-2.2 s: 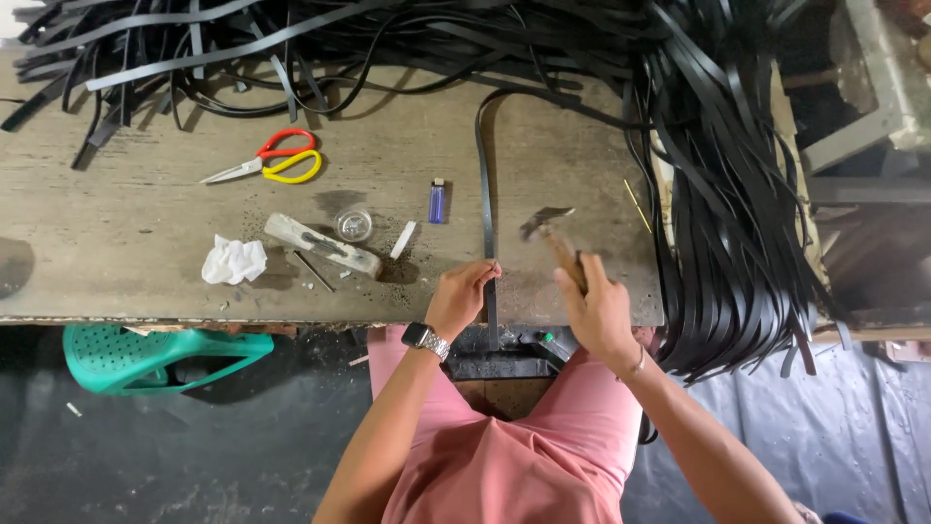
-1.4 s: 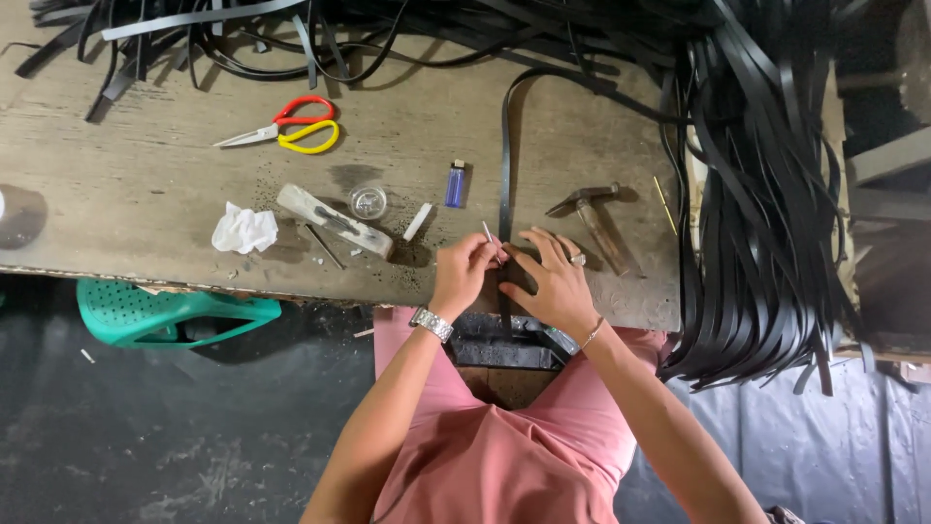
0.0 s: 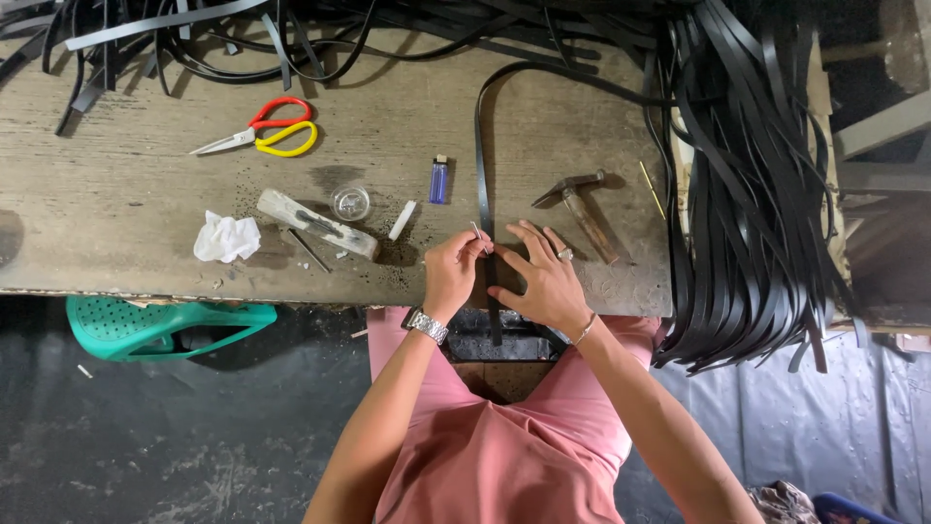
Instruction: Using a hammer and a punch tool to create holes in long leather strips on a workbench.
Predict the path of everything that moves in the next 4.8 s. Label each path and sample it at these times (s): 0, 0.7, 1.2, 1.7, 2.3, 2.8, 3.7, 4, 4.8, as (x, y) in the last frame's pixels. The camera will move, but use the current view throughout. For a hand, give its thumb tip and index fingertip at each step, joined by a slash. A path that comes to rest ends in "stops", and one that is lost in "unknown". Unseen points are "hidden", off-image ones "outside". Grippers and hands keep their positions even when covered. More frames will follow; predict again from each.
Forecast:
hammer with wooden handle: (583, 213) (583, 213) (583, 207) (530, 248) (571, 217) (590, 205) (590, 205) (590, 205) (556, 220)
right hand: (488, 291)/(496, 251) (488, 290)/(496, 249) (585, 232)/(603, 214) (533, 276)/(544, 260) (567, 241)/(583, 233) (497, 269)/(492, 231) (484, 282)/(491, 246) (485, 282)/(490, 245) (554, 242)/(571, 236)

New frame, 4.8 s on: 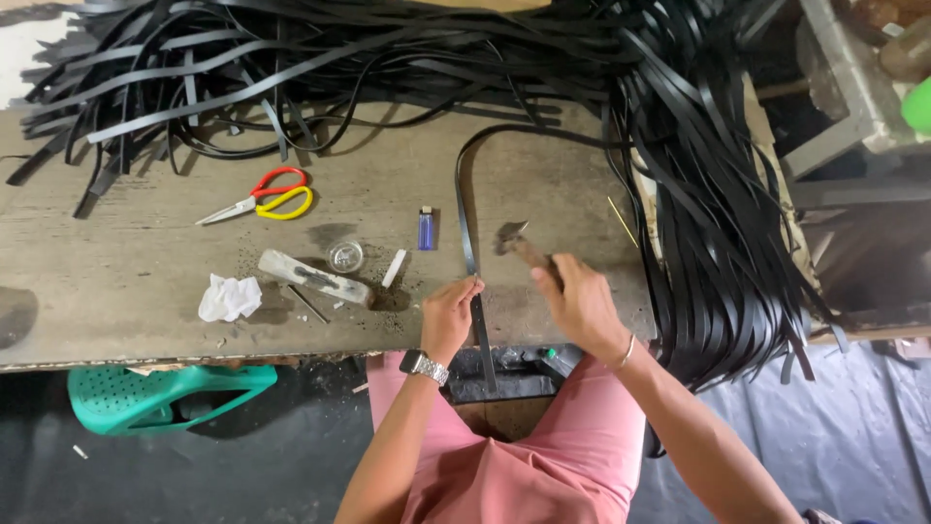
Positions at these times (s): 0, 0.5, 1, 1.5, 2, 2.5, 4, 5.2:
hammer with wooden handle: (532, 258) (525, 271) (549, 242) (558, 247) (558, 247) (558, 247) (506, 291) (557, 246)
thin metal punch: (476, 279) (476, 280) (471, 279) (444, 265) (457, 272) (460, 271) (477, 285) (447, 272)
left hand: (469, 288)/(479, 287) (468, 290)/(480, 290) (469, 287)/(479, 288) (445, 269)/(457, 268) (458, 273)/(468, 281) (463, 274)/(471, 284) (469, 293)/(480, 293) (451, 275)/(460, 275)
right hand: (533, 277)/(549, 271) (517, 295)/(533, 301) (562, 268)/(559, 245) (471, 313)/(476, 285) (472, 320)/(476, 285) (472, 320)/(477, 285) (512, 310)/(527, 309) (470, 319)/(479, 287)

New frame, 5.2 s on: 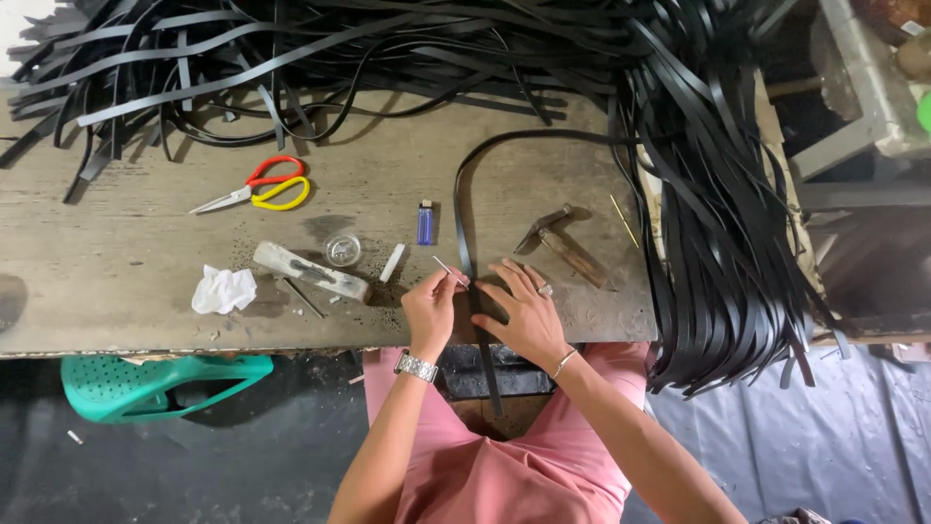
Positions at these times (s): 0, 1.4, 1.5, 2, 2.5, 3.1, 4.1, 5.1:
hammer with wooden handle: (564, 247) (564, 247) (560, 247) (503, 281) (527, 269) (565, 244) stops
thin metal punch: (448, 271) (468, 277) (469, 278) (472, 283) (472, 278) (470, 277) (459, 271) (470, 278)
left hand: (451, 274)/(461, 274) (466, 286)/(475, 286) (465, 287)/(475, 286) (465, 289)/(478, 286) (467, 287)/(476, 287) (467, 285)/(476, 288) (462, 275)/(471, 282) (464, 288)/(477, 286)
right hand: (470, 319)/(480, 287) (547, 269)/(568, 242) (562, 265)/(576, 248) (507, 305)/(518, 289) (523, 293)/(538, 283) (471, 308)/(475, 281) (471, 322)/(477, 286) (555, 266)/(575, 258)

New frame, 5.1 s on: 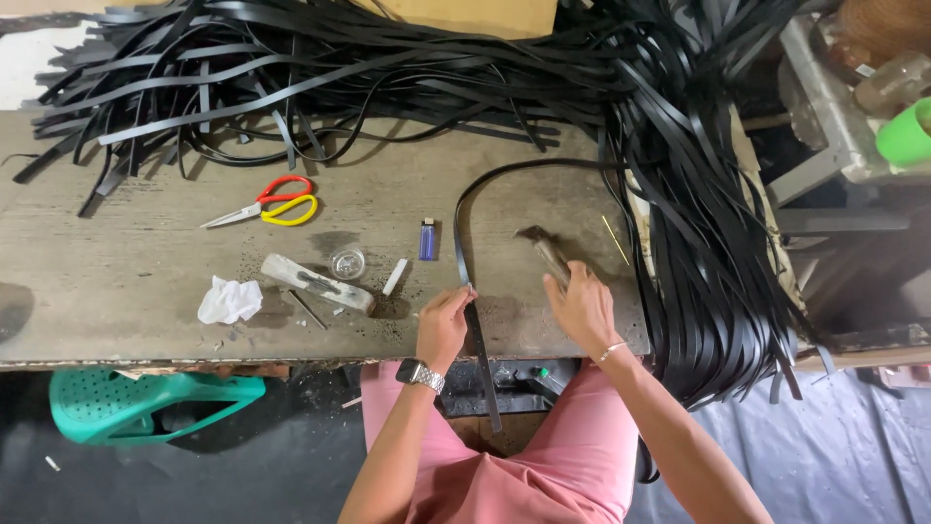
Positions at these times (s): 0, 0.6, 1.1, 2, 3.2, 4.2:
hammer with wooden handle: (554, 261) (528, 295) (555, 258) (554, 255) (556, 256) (530, 269)
left hand: (463, 299)/(475, 297) (463, 299)/(476, 301) (461, 300)/(473, 300) (451, 285)/(463, 292) (460, 298)/(473, 299) (461, 304)/(473, 300)
right hand: (549, 279)/(568, 272) (530, 323)/(542, 326) (555, 276)/(566, 263) (464, 328)/(477, 303) (557, 268)/(570, 270) (527, 286)/(545, 290)

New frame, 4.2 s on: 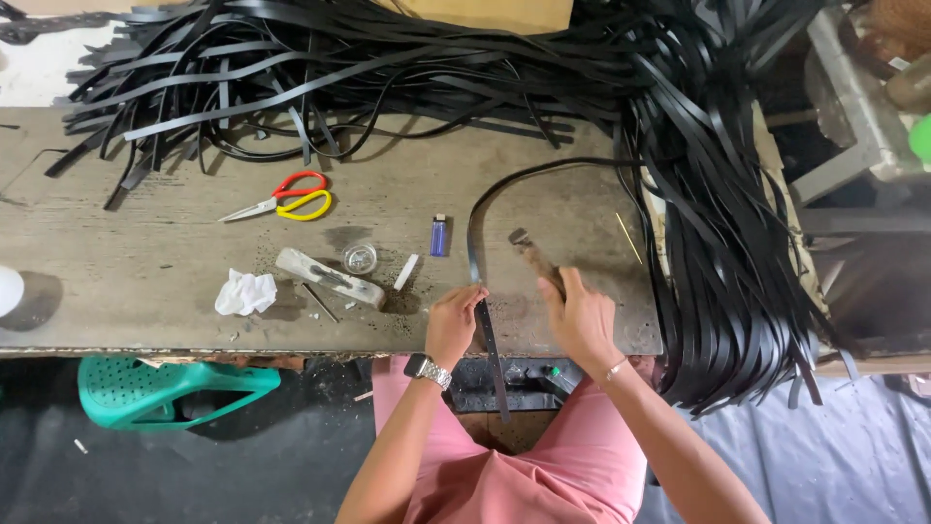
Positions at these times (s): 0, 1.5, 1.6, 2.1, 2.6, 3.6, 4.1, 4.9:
hammer with wooden handle: (541, 266) (563, 259) (563, 259) (560, 255) (508, 274) (559, 263) stops
left hand: (472, 300)/(483, 296) (471, 283)/(480, 289) (470, 284)/(480, 290) (469, 291)/(483, 295) (471, 291)/(483, 294) (478, 293)/(476, 278) (474, 301)/(474, 290) (473, 301)/(473, 290)
right hand: (538, 283)/(556, 287) (479, 330)/(482, 292) (480, 330)/(483, 292) (567, 276)/(581, 262) (518, 298)/(533, 294) (562, 284)/(569, 263) stops

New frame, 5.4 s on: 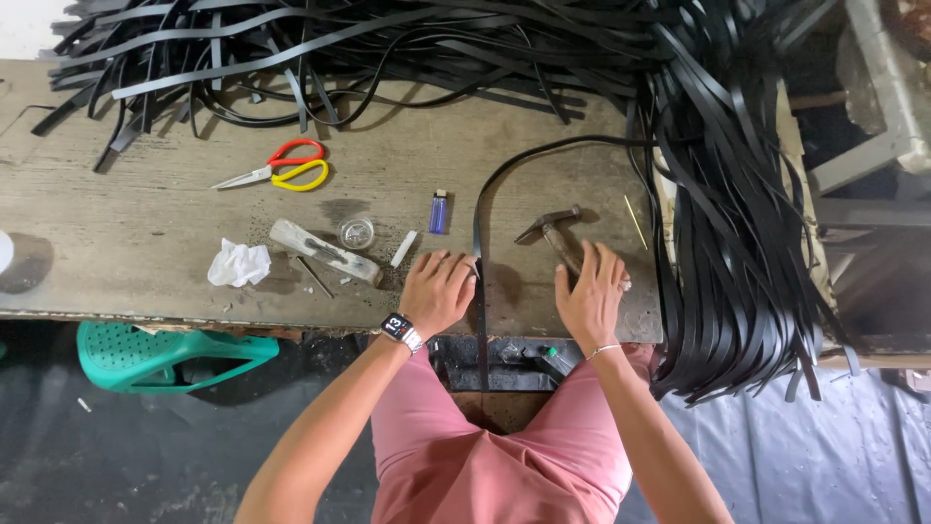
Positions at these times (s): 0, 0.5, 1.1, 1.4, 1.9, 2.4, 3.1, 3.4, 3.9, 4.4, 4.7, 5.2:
thin metal punch: (474, 268) (471, 260) (458, 248) (464, 250) (464, 251) (464, 250) (470, 257) (465, 253) stops
left hand: (474, 275)/(472, 262) (472, 266)/(469, 269) (465, 257)/(461, 248) stops
right hand: (563, 271)/(583, 244) (478, 298)/(481, 268) (477, 306)/(484, 278) stops

